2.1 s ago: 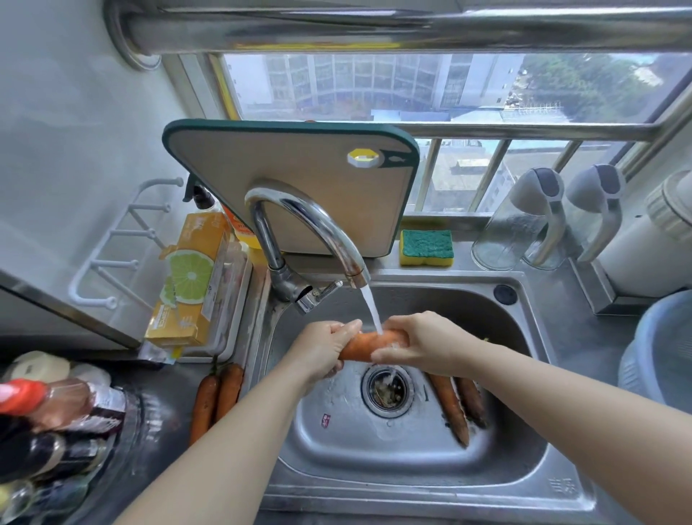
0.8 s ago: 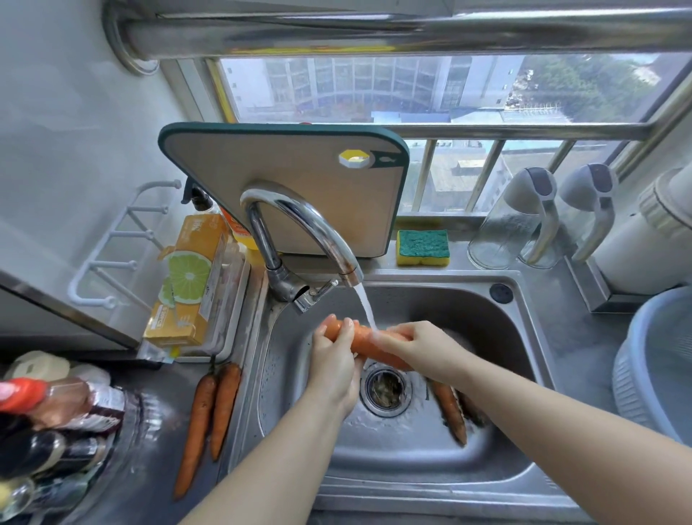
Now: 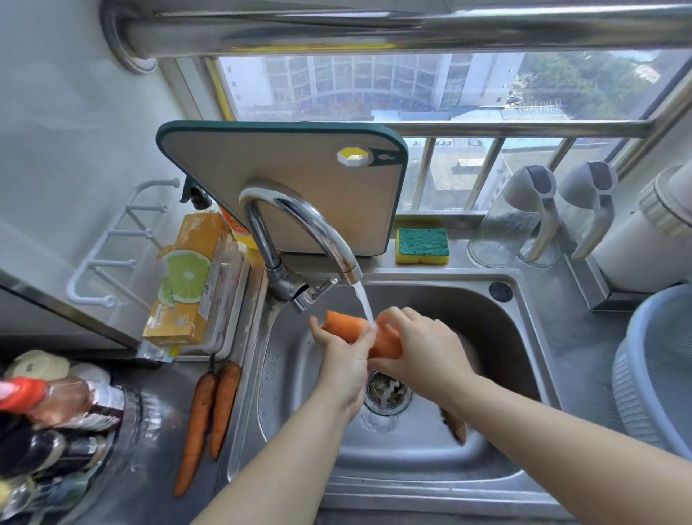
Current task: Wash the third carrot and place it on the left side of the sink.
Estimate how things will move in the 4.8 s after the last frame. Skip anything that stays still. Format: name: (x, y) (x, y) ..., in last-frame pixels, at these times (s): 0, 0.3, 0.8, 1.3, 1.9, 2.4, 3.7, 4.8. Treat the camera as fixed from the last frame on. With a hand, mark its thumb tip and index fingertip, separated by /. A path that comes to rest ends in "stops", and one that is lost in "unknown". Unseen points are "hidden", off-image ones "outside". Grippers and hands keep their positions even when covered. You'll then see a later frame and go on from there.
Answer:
thick blunt carrot with green top: (364, 334) (368, 341) (374, 348) (399, 351) (377, 358) (390, 350) (366, 360) (372, 357)
left hand: (371, 324)/(316, 312) (343, 308)/(337, 298) (357, 310)/(371, 303) (402, 333)/(402, 316) (347, 304)/(355, 319) (375, 330)/(379, 313) (369, 367)/(355, 333) (392, 358)/(365, 334)
right hand: (362, 357)/(376, 321) (358, 335)/(359, 331) (368, 313)/(356, 334) (384, 379)/(381, 362) (368, 388)/(369, 365) (386, 313)/(410, 345) (362, 330)/(359, 340) (369, 318)/(383, 334)

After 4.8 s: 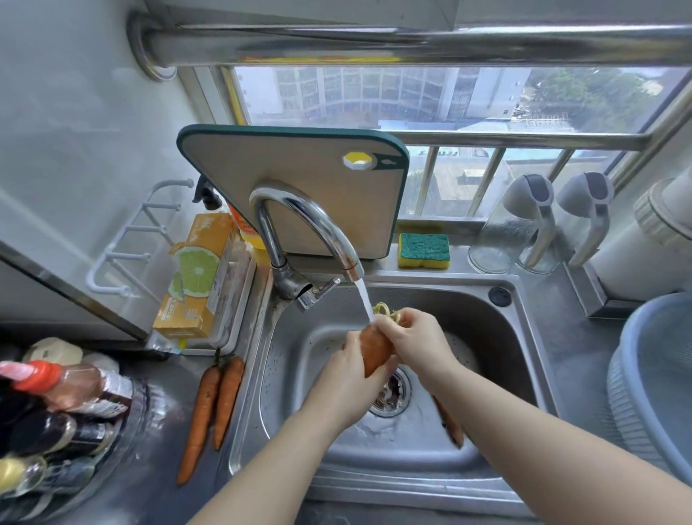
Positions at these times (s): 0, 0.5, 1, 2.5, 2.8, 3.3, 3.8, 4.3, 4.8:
thick blunt carrot with green top: (372, 354) (373, 355) (368, 351) (361, 375) (361, 372) (357, 368) (360, 370) (360, 375) (336, 371)
left hand: (391, 356)/(366, 332) (386, 355)/(362, 332) (388, 350)/(374, 327) (359, 322)/(377, 321) (361, 328)/(361, 333) (357, 311)/(383, 333) (363, 326)/(381, 340) (365, 330)/(380, 341) (336, 327)/(350, 348)
right hand: (370, 316)/(383, 332) (361, 332)/(367, 337) (365, 329)/(362, 335) (356, 322)/(358, 322) (365, 313)/(358, 327) (351, 325)/(358, 329) (368, 327)/(359, 332) (364, 329)/(358, 338) (360, 325)/(350, 337)

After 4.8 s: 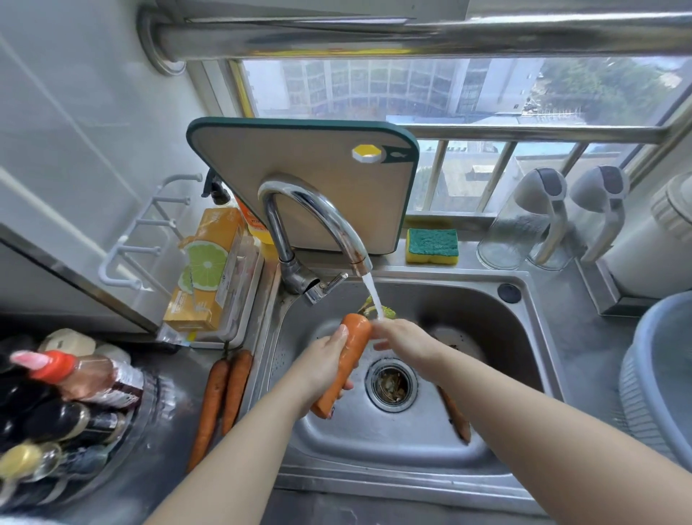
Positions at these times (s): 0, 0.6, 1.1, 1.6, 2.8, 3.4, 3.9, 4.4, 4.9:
thick blunt carrot with green top: (343, 365) (356, 368) (350, 366) (344, 362) (352, 367) (367, 359) (379, 367) (384, 348) (379, 338)
left hand: (344, 321)/(357, 342) (366, 330)/(377, 350) (354, 330)/(369, 346) (348, 323)/(363, 342) (348, 317)/(377, 342) (380, 335)/(382, 353) (385, 326)/(394, 357) (391, 341)/(391, 310) (370, 327)/(381, 335)
right hand: (368, 320)/(358, 332) (374, 301)/(358, 340) (381, 334)/(373, 338) (380, 303)/(357, 318) (362, 337)/(359, 321) (369, 303)/(368, 316) (383, 302)/(375, 314) (376, 323)/(375, 330) (396, 320)/(388, 313)

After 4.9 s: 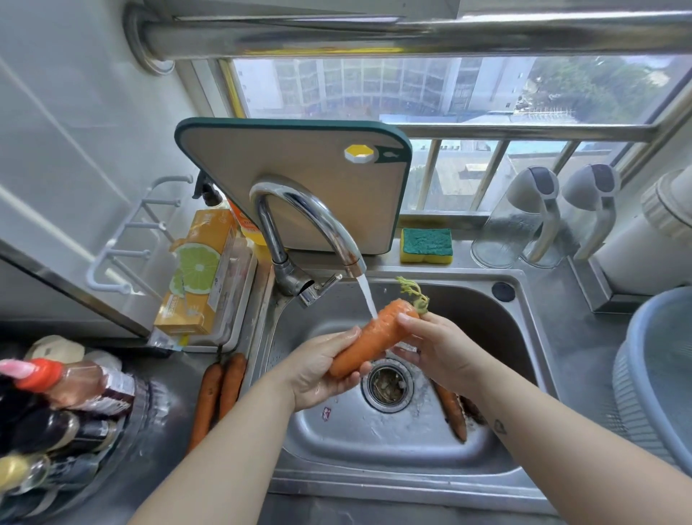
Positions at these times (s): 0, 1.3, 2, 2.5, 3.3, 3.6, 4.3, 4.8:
thick blunt carrot with green top: (374, 339) (387, 330) (408, 349) (395, 335) (356, 326) (377, 335) (379, 328) (361, 344)
left hand: (365, 328)/(376, 336) (389, 324)/(350, 295) (362, 303)/(391, 314) (362, 307)/(375, 310) (324, 298)/(335, 296) (390, 328)/(346, 287) (330, 289)/(351, 295) (353, 365)/(363, 316)
right hand: (391, 321)/(383, 314) (394, 316)/(392, 361) (412, 337)/(404, 364) (397, 356)/(410, 327) (374, 303)/(376, 336) (397, 320)/(389, 352) (378, 352)/(388, 326) (362, 357)/(372, 314)

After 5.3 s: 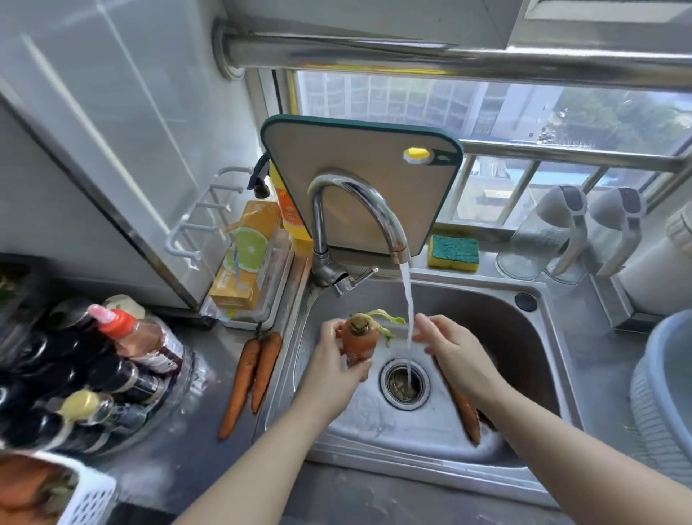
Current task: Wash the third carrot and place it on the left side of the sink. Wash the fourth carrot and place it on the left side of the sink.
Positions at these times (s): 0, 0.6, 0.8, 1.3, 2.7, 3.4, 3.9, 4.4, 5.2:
thick blunt carrot with green top: (358, 342) (223, 366) (223, 367) (205, 392) (221, 384) stops
long pointed carrot: (464, 407) (464, 407) (464, 407) (464, 407) (461, 391) (441, 351) (440, 347) (439, 337) (448, 341)
left hand: (372, 359)/(352, 323) (234, 369)/(209, 355) (231, 367)/(211, 360) (273, 364)/(246, 332) (393, 337)/(412, 344) (400, 309)/(414, 313) (414, 312)/(417, 312) (414, 307)/(414, 306) (396, 312)/(398, 319)
right hand: (414, 316)/(409, 328) (351, 371)/(354, 368) (350, 370)/(353, 368) (367, 372)/(368, 372) (447, 391)/(437, 391) (437, 375)/(445, 367) (437, 366)/(447, 355) (436, 356)/(445, 346) (443, 361)/(437, 342)

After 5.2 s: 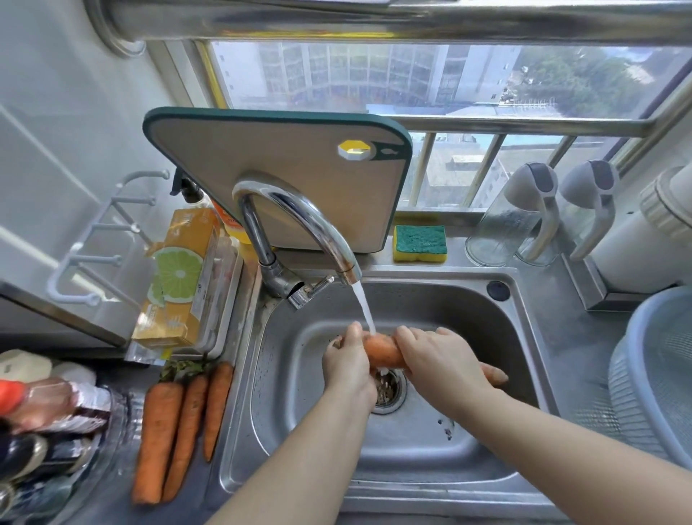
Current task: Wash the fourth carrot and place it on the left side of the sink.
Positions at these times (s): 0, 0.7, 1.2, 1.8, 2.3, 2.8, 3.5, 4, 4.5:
long pointed carrot: (416, 358) (399, 350) (400, 348) (399, 346) (405, 345) (392, 338) (374, 339) (376, 340) (368, 343)
left hand: (360, 324)/(363, 330) (393, 345)/(376, 313) (370, 323)/(378, 319) (372, 322)/(376, 321) (399, 354)/(379, 357) (389, 351)/(373, 353) (348, 307)/(350, 332) (346, 306)/(338, 328) (351, 313)/(340, 339)
right hand: (414, 374)/(406, 356) (395, 380)/(401, 368) (403, 355)/(402, 349) (403, 353)/(401, 349) (395, 345)/(394, 352) (382, 346)/(386, 338) (360, 340)/(376, 351) (365, 357)/(373, 354) (360, 336)/(384, 343)

